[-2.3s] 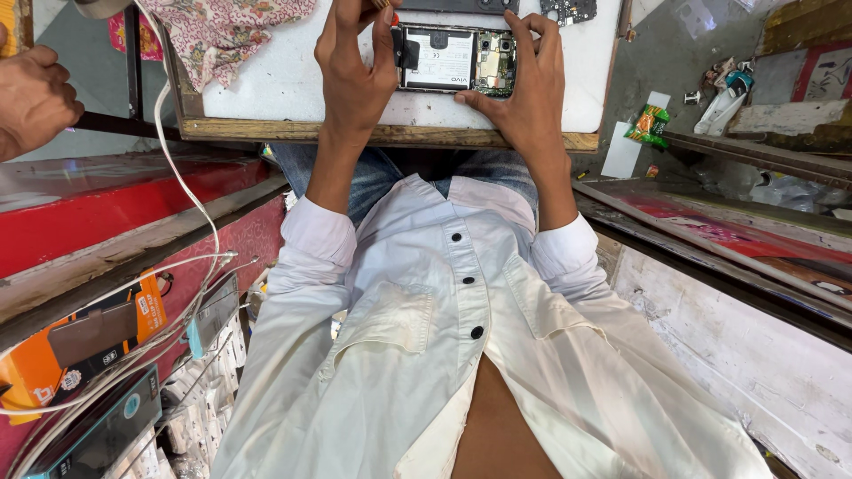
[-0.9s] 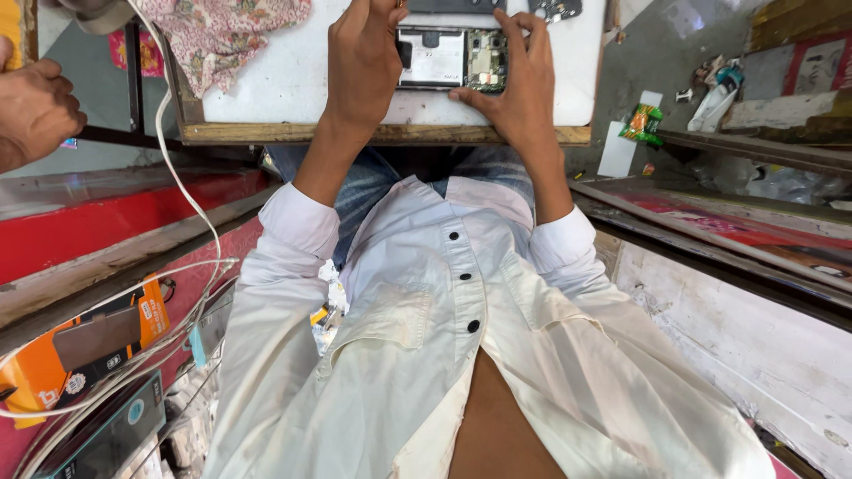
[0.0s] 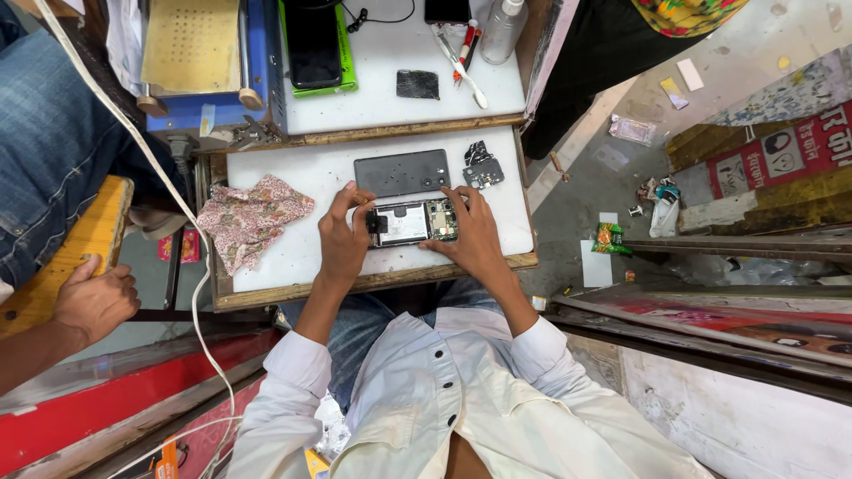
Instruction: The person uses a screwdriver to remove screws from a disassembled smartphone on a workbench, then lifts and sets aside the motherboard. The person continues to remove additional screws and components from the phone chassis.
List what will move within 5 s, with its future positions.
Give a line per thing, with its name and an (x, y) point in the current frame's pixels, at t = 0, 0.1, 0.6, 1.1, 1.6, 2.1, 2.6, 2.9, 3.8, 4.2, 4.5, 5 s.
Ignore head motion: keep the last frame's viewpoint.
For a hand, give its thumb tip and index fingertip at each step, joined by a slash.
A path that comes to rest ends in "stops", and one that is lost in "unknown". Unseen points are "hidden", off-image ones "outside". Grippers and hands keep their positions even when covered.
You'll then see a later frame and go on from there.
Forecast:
small orange-brown precision screwdriver with yellow cap: (362, 202) (356, 205) (374, 194) (369, 194) (364, 195) (356, 189) hidden hidden (354, 190) (342, 189) stops
left hand: (367, 203)/(352, 182) (370, 202)/(347, 182) (370, 207)/(368, 183) (369, 203)/(362, 176) (367, 204)/(356, 174) (364, 195)/(347, 168) (358, 200)/(357, 196) (361, 196)/(357, 191) (365, 191)/(346, 177) (360, 191)/(329, 176) (352, 188)/(320, 179) (350, 188)/(326, 180)
right hand: (421, 249)/(444, 189) (420, 251)/(444, 191) (420, 249)/(443, 189) (418, 248)/(441, 190) (419, 248)/(441, 190) (414, 250)/(437, 192) (417, 229)/(429, 191) (392, 213)/(384, 203) (379, 206)/(375, 201) (377, 204)/(372, 194) (366, 199)/(366, 190) (394, 169)/(398, 170)

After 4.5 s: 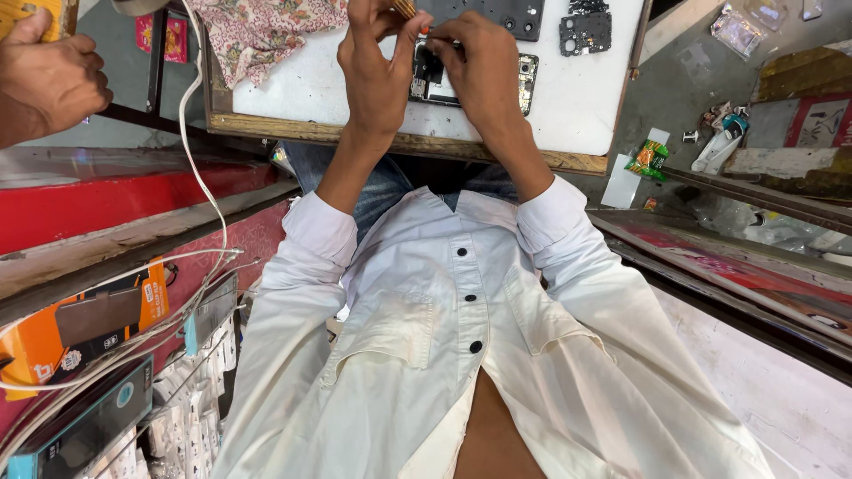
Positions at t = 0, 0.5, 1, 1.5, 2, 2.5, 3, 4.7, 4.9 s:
small orange-brown precision screwdriver with yellow cap: (403, 8) (403, 12) (414, 15) (426, 19) (423, 16) (420, 13) (405, 15) hidden (408, 25)
left hand: (423, 18)/outside (419, 16)/outside (425, 36)/(427, 4) (426, 26)/(420, 1) (423, 23)/(402, 2) (422, 23)/outside (430, 24)/outside unknown
right hand: (433, 41)/(436, 27) (483, 5)/(488, 8) (491, 3)/(492, 10) (474, 48)/(477, 35) (453, 77)/(442, 60) (443, 65)/(436, 46) (439, 73)/(433, 57) (441, 75)/(434, 54) (442, 79)/(433, 54)

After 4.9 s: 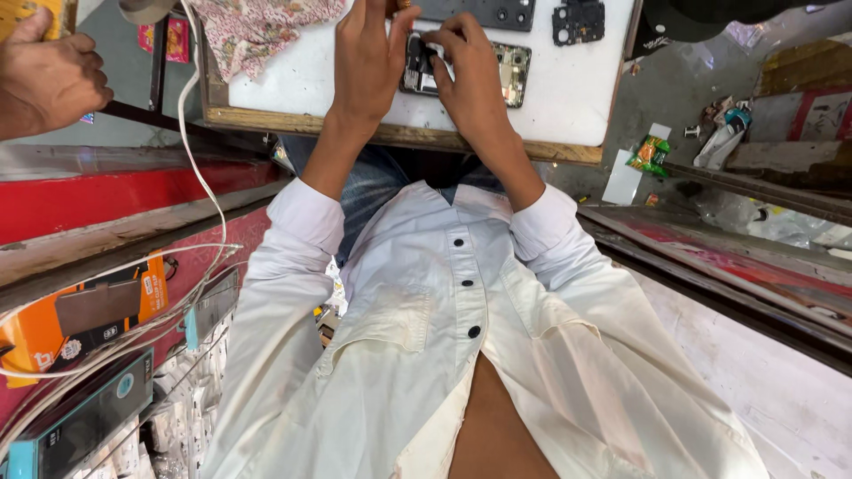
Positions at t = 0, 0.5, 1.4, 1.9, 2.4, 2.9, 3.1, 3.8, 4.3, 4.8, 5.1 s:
small orange-brown precision screwdriver with yellow cap: (402, 5) outside (409, 19) (410, 22) (411, 25) (412, 28) (411, 25) (416, 17) (410, 16) (418, 27) (429, 27)
left hand: (413, 11)/outside (419, 10)/outside (407, 17)/outside (408, 27)/(386, 4) (430, 35)/(421, 14) (433, 29)/(417, 4) (421, 27)/(407, 6) (424, 25)/outside (421, 36)/outside (422, 41)/outside (426, 42)/(414, 2)
right hand: (437, 62)/(427, 36) (438, 58)/(429, 33) (426, 35)/(431, 26) (491, 5)/(502, 28) (500, 8)/(515, 24) (441, 62)/(436, 41) (442, 63)/(437, 45) (442, 63)/(435, 47) (441, 66)/(434, 51) stops

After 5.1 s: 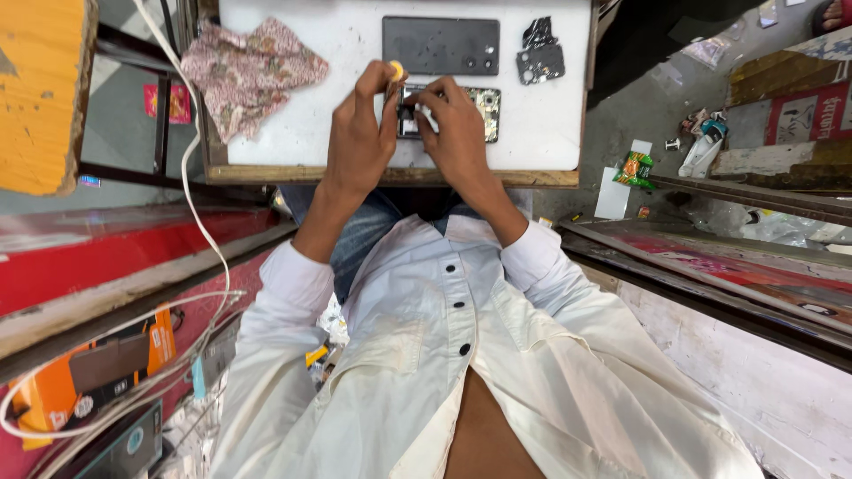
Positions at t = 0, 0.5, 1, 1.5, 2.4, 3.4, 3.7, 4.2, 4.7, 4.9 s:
small orange-brown precision screwdriver with yellow cap: (398, 80) (379, 79) (383, 80) (379, 84) (382, 89) (381, 91) (385, 93) (391, 83) (383, 87) (382, 86)
left hand: (398, 92)/(382, 61) (401, 86)/(365, 56) (391, 82)/(373, 62) (383, 81)/(360, 67) (378, 82)/(348, 63) (399, 99)/(377, 79) (399, 101)/(376, 75) (398, 102)/(393, 79) (396, 91)/(384, 73) (398, 91)/(382, 71)
right hand: (419, 113)/(412, 99) (422, 109)/(410, 96) (417, 109)/(406, 94) (404, 106)/(401, 87) (409, 91)/(411, 85) (454, 52)/(467, 75) (461, 48)/(472, 76) (443, 78)/(444, 69) (426, 101)/(420, 91) (428, 102)/(422, 93)

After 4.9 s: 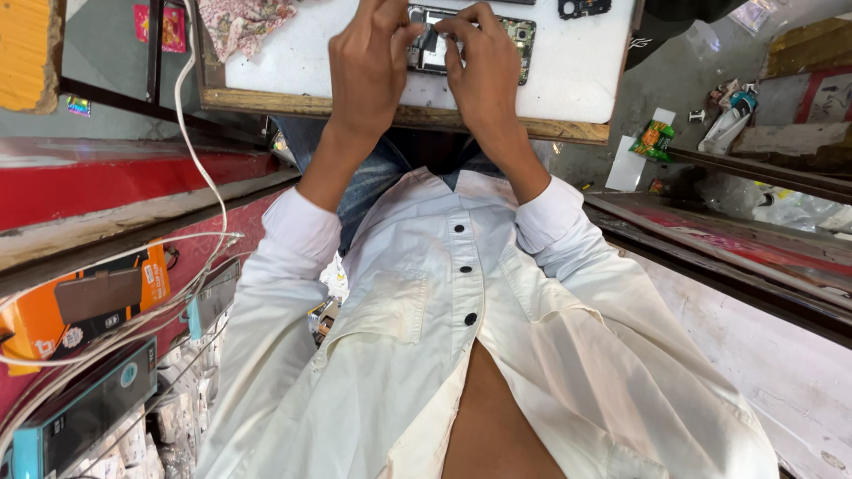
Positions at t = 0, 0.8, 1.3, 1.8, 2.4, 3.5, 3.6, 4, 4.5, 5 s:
small orange-brown precision screwdriver with yellow cap: (399, 11) (398, 7) (396, 3) (399, 5) (403, 7) (398, 11) (394, 11) (394, 12) (405, 133) hidden
left hand: (416, 21)/outside (409, 13)/outside (411, 14)/outside (413, 19)/outside (409, 16)/outside (406, 23)/outside (414, 29)/outside (409, 21)/outside (387, 33)/outside (419, 148)/(426, 128)
right hand: (448, 40)/(442, 28) (443, 45)/(431, 28) (446, 48)/(429, 29) (442, 53)/(427, 29) (427, 45)/(422, 27) (427, 47)/(420, 30) (427, 46)/(421, 29) (427, 46)/(421, 29) (439, 49)/(430, 31) (479, 52)/(470, 48)

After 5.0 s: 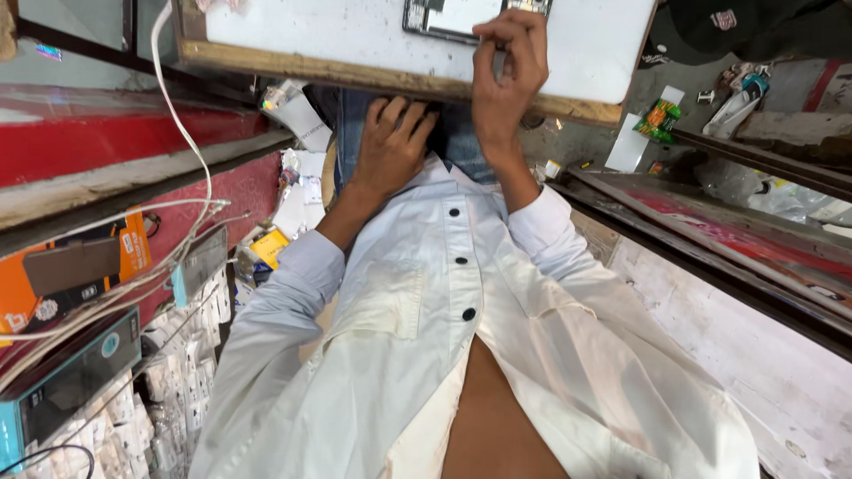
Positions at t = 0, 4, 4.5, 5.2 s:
right hand: (487, 35)/(478, 30) (477, 24)/(466, 5) stops

